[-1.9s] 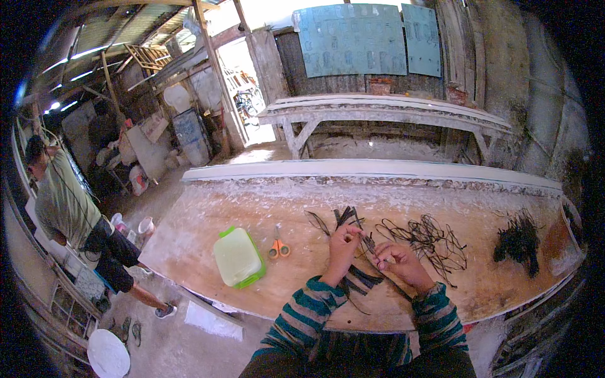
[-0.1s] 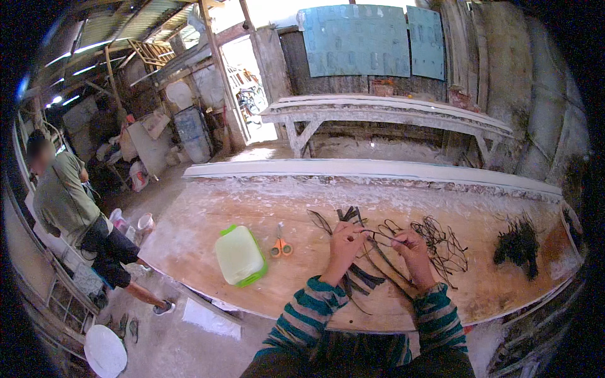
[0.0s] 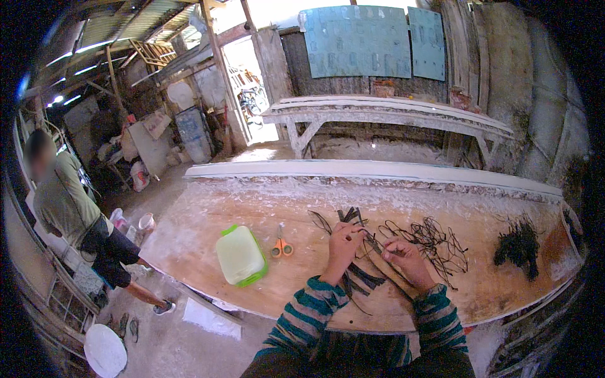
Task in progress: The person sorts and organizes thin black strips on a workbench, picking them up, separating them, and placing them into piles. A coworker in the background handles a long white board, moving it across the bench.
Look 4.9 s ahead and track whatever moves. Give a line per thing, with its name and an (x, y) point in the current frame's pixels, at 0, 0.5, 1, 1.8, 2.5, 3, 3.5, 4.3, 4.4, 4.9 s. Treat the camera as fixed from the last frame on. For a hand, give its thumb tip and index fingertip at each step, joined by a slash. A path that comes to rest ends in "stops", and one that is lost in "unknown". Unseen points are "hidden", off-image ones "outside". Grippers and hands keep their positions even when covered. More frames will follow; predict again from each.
thin black strip: (374, 242) (371, 247) (371, 250) (384, 237) (402, 254) (398, 250) (370, 236) (370, 247) (373, 247) (394, 249)
left hand: (364, 233)/(361, 228) (363, 233)/(359, 233) (368, 236)/(365, 234) (379, 241)/(378, 240) (401, 272)/(399, 276) (393, 267)/(388, 264) (361, 227)/(357, 223) (365, 237)/(364, 232) (368, 239)/(368, 234) (391, 266)/(388, 266)
right hand: (387, 254)/(386, 255) (376, 269)/(375, 267) (373, 271)/(374, 267) (387, 249)/(393, 251) (399, 236)/(397, 229) (400, 233)/(397, 233) (384, 251)/(382, 249) (375, 265)/(374, 266) (378, 258)/(378, 260) (394, 240)/(394, 240)

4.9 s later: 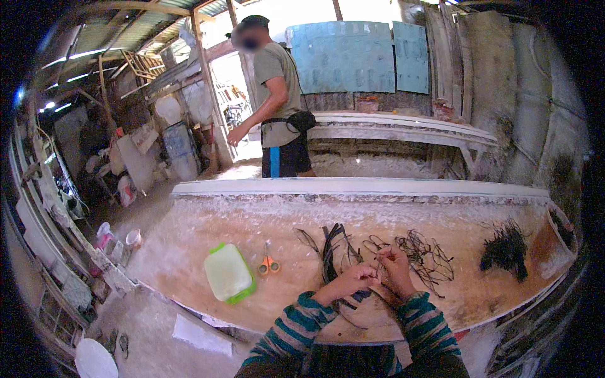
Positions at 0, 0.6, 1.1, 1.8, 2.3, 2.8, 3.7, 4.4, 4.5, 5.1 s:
thin black strip: (379, 266) (386, 266) (370, 252) (351, 258) (352, 257) (374, 255) (357, 258) (349, 254) stops
left hand: (377, 281)/(373, 282) (387, 289)/(384, 290) (353, 251)/(354, 247) (338, 248)/(336, 247) (340, 248)/(339, 248) (347, 265)/(353, 260) (341, 251)/(343, 248) (317, 242)/(317, 240) (316, 242)/(315, 240) (309, 238)/(309, 234)
right hand: (378, 256)/(379, 256) (385, 254)/(384, 247) (382, 254)/(384, 254) (361, 270)/(367, 273) (366, 267)/(370, 271) (407, 240)/(411, 238) (368, 268)/(370, 255) (371, 269)/(371, 267) (372, 268)/(371, 268) (374, 265)/(372, 264)

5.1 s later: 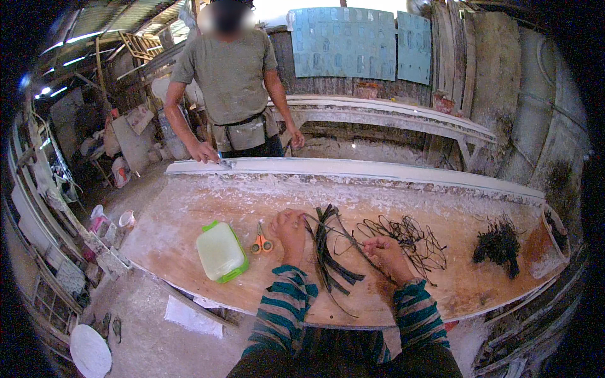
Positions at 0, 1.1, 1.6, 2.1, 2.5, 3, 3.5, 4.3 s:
thin black strip: (340, 232) (355, 220) (354, 219) (363, 203) (345, 225) (352, 212) (355, 218) (356, 219)
left hand: (304, 218)/(303, 213) (302, 217)/(302, 213) (307, 218)/(305, 217) (326, 227)/(324, 227) (356, 241)/(354, 243) stops
right hand: (368, 248)/(365, 246) (406, 230)/(403, 229) (405, 232)/(402, 232) (412, 226)/(407, 221) (366, 246)/(364, 246) (371, 241)/(369, 240) (365, 247)/(363, 245) (362, 247)/(363, 248)

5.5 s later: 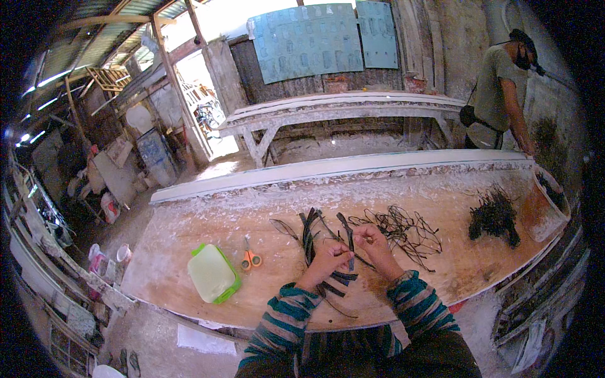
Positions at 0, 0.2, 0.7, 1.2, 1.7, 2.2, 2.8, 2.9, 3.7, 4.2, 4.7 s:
thin black strip: (348, 234) (357, 243) (364, 244) (334, 226) (333, 225) (326, 230) (322, 227) (323, 226) (342, 222) (344, 223) (348, 244)
left hand: (352, 253)/(351, 258) (357, 261)/(354, 264) (359, 265)/(356, 267) (339, 240)/(341, 243) (339, 240)/(341, 243) (341, 241)/(342, 244) (339, 238)/(338, 241) (340, 239)/(338, 241) (345, 244)/(341, 245) stops
right hand: (355, 238)/(354, 234) (363, 235)/(357, 231) (374, 224)/(366, 213) (354, 246)/(351, 239) (348, 256)/(344, 249) (354, 241)/(354, 240) (351, 246)/(351, 245) (351, 247)/(350, 249) (352, 244)/(350, 246) stops

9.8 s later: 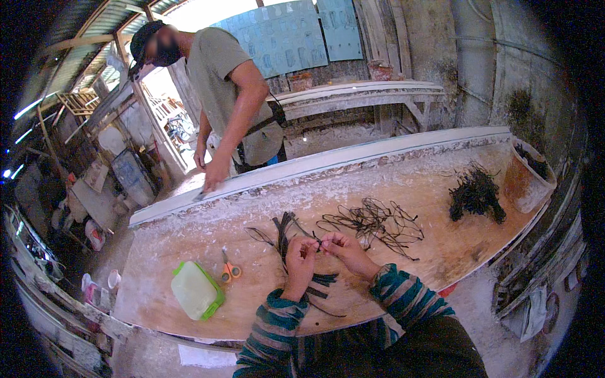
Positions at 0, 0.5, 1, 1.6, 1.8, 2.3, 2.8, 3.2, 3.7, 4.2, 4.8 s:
thin black strip: (320, 244) (319, 245) (319, 242) (320, 240) (321, 241) (321, 244) (323, 252) (328, 265) (331, 266) (328, 263) (328, 274)
left hand: (315, 244)/(315, 240) (314, 245)/(313, 243) (315, 245)/(315, 240) (319, 246)/(316, 240) (319, 247)/(317, 240) (322, 248)/(320, 241) (324, 254)/(323, 253) (328, 260)/(327, 260) (321, 258)/(324, 259) (327, 251)/(325, 259) (329, 260)/(321, 271)
right hand: (325, 243)/(320, 244) (324, 245)/(320, 244) (324, 245)/(321, 243) (326, 244)/(322, 244) (325, 245)/(322, 245) (325, 246)/(324, 244) (328, 254)/(324, 251) (333, 258)/(328, 257) (336, 251)/(335, 246) (330, 249)/(332, 246) (331, 257)/(333, 251)

